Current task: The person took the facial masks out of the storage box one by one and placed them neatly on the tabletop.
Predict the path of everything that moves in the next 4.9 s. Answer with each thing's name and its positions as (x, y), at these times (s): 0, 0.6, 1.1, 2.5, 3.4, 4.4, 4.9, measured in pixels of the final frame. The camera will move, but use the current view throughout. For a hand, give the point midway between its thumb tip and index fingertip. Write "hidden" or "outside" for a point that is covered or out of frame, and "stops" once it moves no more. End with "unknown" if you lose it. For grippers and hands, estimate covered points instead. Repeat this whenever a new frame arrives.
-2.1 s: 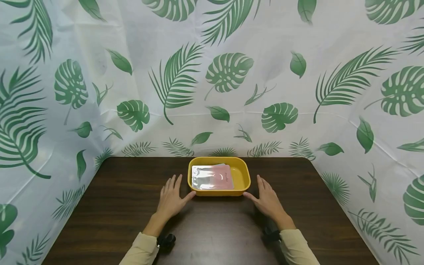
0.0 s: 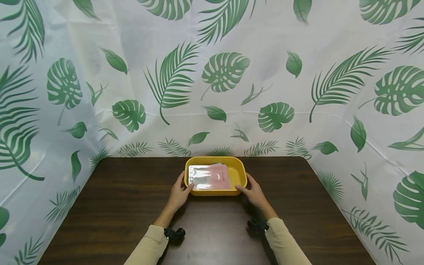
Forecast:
yellow plastic storage box: (216, 176) (206, 177) (192, 177) (178, 178) stops
left hand: (196, 176) (186, 178) (172, 179) (157, 180) stops
right hand: (247, 178) (236, 178) (223, 178) (213, 181) (211, 167) (200, 168) (197, 176)

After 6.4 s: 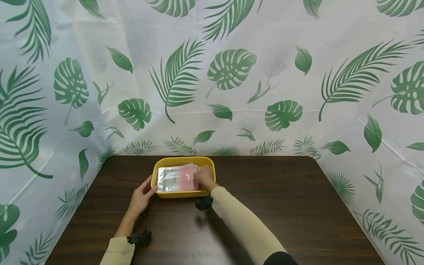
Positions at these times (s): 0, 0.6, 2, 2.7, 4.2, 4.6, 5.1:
pink and silver facial mask packet: (178, 178) (178, 177) (182, 169) (194, 162) (236, 158) (237, 164) (235, 168)
right hand: (203, 177) (201, 175) (207, 165) (217, 159) (259, 158) (259, 163) (258, 168)

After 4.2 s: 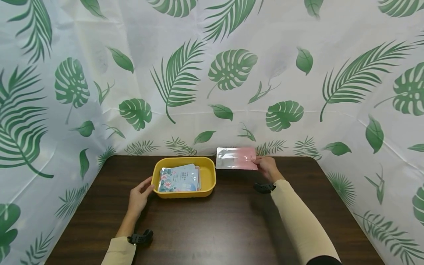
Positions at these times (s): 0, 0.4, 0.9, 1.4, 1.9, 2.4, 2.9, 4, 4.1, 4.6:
pink and silver facial mask packet: (237, 158) (238, 164) (236, 168) stops
right hand: (259, 159) (260, 163) (259, 168) (260, 169) (260, 166) (251, 160) (241, 158) (216, 160) (214, 161) (207, 168)

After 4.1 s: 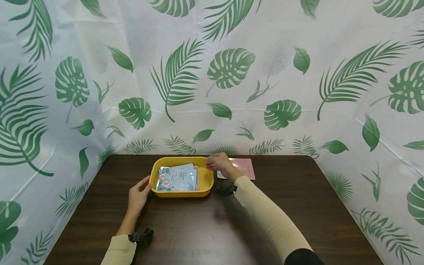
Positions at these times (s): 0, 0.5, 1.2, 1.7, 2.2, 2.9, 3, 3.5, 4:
right hand: (213, 159) (207, 166) (202, 177) (200, 175) (199, 175) (199, 174) (199, 174) (199, 173) (205, 167)

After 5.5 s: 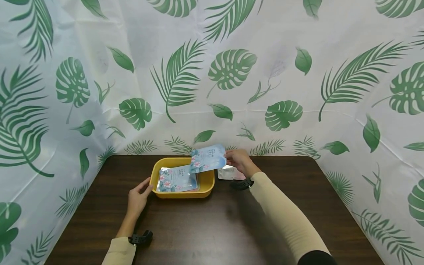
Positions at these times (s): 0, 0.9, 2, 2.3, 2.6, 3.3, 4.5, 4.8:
blue floral facial mask packet: (208, 159) (234, 148) (261, 161) (264, 164) (266, 167) (268, 169) stops
right hand: (231, 154) (258, 145) (286, 159) (289, 163) (292, 167) (295, 168) (285, 162) (280, 161)

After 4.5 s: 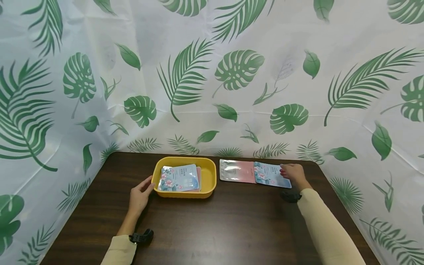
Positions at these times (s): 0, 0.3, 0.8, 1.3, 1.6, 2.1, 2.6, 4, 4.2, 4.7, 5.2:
right hand: (289, 166) (284, 164) (277, 162) (270, 159) (267, 157) (259, 153) (250, 153) (213, 162) (210, 164) (205, 169) (204, 176)

